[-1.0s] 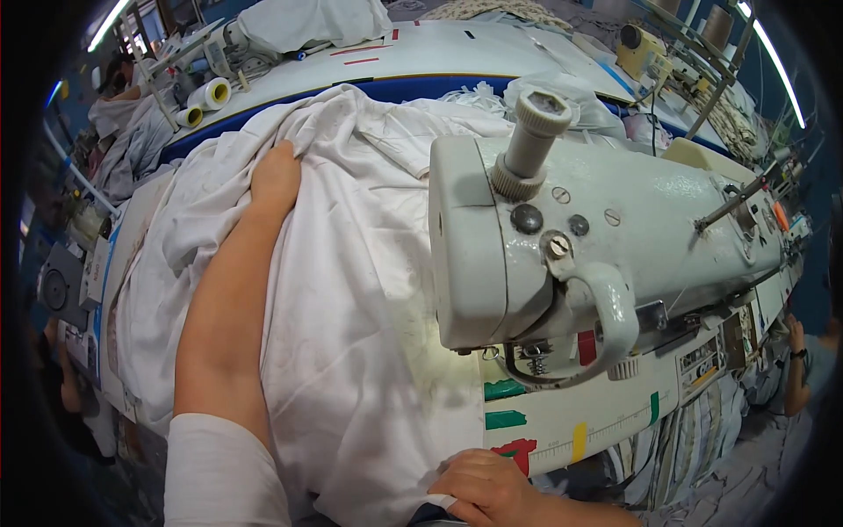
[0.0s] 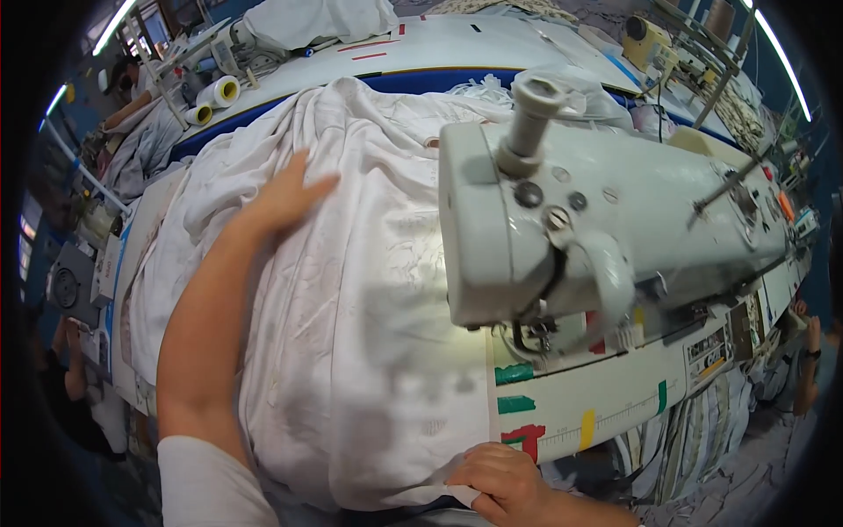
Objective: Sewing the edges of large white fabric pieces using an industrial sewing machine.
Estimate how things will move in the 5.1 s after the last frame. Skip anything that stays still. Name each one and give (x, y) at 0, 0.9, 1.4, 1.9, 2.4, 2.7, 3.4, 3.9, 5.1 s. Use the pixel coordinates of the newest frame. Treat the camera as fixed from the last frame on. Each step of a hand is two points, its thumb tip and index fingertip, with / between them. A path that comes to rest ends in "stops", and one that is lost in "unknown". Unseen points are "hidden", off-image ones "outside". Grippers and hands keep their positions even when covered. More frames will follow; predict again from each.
large white fabric piece: (323, 283) (326, 345) (331, 365) (332, 394) (336, 399) (335, 401) (323, 394) (307, 358) (336, 265)
left hand: (322, 192)/(298, 157) (253, 311)/(239, 275) outside/(457, 518) outside outside outside outside (243, 506)/(231, 485) (277, 192)/(278, 194)
right hand: (462, 495)/(450, 485) (474, 517)/(465, 511) (473, 521)/(474, 504) outside/(502, 501) outside/(506, 513) outside/(506, 509) outside (491, 526)/(470, 521) (493, 459)/(474, 444)

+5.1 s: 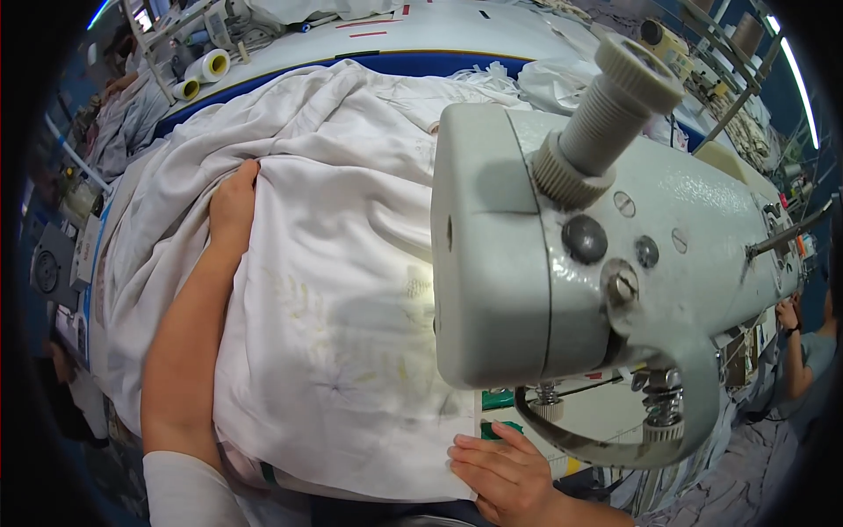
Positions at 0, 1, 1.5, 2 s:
large white fabric piece: (310, 263) (280, 238) stops
left hand: (254, 176)/(256, 177) (393, 384)/(415, 344) (421, 433)/(457, 400) (404, 390)/(408, 372)
right hand: (473, 483)/(453, 469) (471, 419)/(464, 408) (512, 420)/(518, 407) (529, 405)/(542, 392)

